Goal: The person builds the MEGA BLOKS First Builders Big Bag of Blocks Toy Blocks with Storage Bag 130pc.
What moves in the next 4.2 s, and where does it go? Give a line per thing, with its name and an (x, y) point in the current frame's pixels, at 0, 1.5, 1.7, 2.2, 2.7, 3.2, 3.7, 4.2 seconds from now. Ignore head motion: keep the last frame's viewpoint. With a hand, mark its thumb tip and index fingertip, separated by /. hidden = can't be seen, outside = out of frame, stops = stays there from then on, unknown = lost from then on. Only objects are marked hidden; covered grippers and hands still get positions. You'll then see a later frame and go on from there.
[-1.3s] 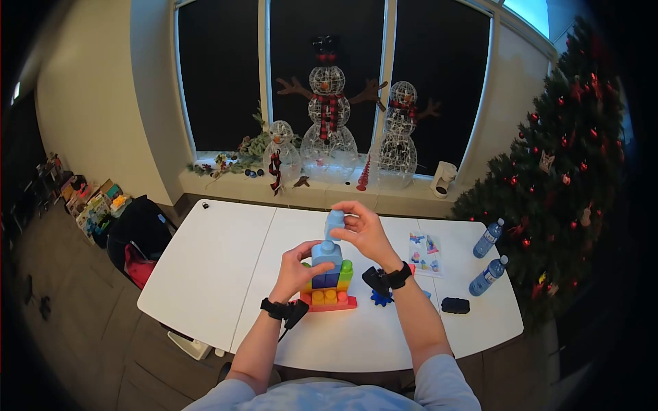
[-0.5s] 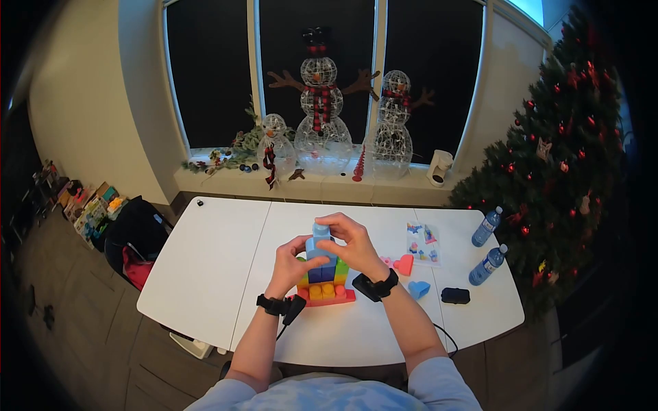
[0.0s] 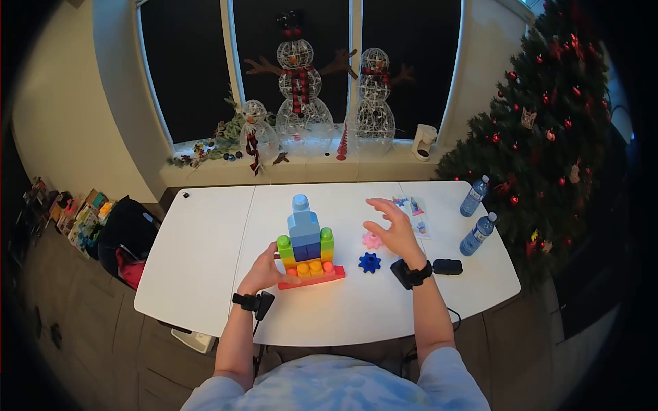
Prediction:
small light blue single-stud block: (300, 206) (293, 162) stops
multicolored block tower: (307, 252) (300, 210) stops
dark blue gear: (369, 263) (369, 263) (374, 259) (364, 269) (348, 250) (327, 249) (290, 254) (302, 253)
light blue axle block: hidden (412, 252) (422, 245) (405, 247) (376, 239) (347, 242) (298, 249) hidden
left hand: (299, 279)/(284, 240) (367, 274)/(369, 249) (376, 280)/(380, 259) (362, 277)/(364, 260) (345, 253)/(345, 234) (335, 260)/(330, 232) (297, 264)/(290, 240) (312, 258)/(304, 232)
right hand: (365, 223)/(371, 194) (402, 258)/(412, 243) (412, 244)/(422, 232) (407, 238)/(403, 233) (364, 242)/(370, 222) (337, 245)/(343, 223) (383, 241)/(389, 219) (391, 244)/(392, 226)

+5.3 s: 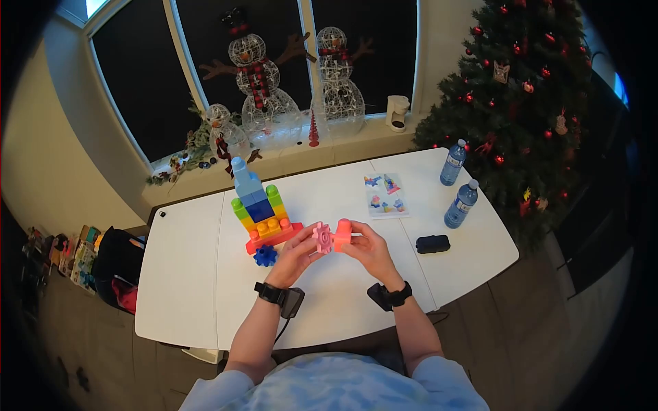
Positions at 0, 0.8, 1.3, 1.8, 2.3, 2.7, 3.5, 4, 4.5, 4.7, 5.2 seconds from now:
dark blue gear: (265, 256) (265, 256) (265, 256) (266, 261) (263, 271) (252, 241) (258, 230) (259, 233) stops
light blue axle block: hidden hidden hidden (273, 255) (267, 262) (255, 231) (260, 221) stops
pink gear: (323, 238) (286, 255) (300, 266) (319, 265) (321, 264) (320, 264) (317, 263) (318, 258) (281, 225) stops
coral axle block: (342, 234) (301, 253) (312, 263) (329, 260) (330, 259) (329, 259) (326, 261) (325, 250) (277, 215) stops
left hand: (314, 237)/(321, 222) (282, 260)/(283, 238) (306, 277)/(298, 248) (266, 266)/(263, 253) (266, 280)/(254, 246) (260, 251)/(245, 224) (261, 238)/(250, 213) (264, 243)/(250, 218) stops
right hand: (343, 243)/(347, 220) (300, 267)/(303, 238) (301, 271)/(302, 249) (325, 265)/(322, 247) (323, 272)/(327, 241) (324, 271)/(327, 242) (314, 270)/(325, 246) (320, 258)/(323, 240) (284, 220)/(274, 203) (282, 221)/(272, 206) (282, 220)/(269, 209)

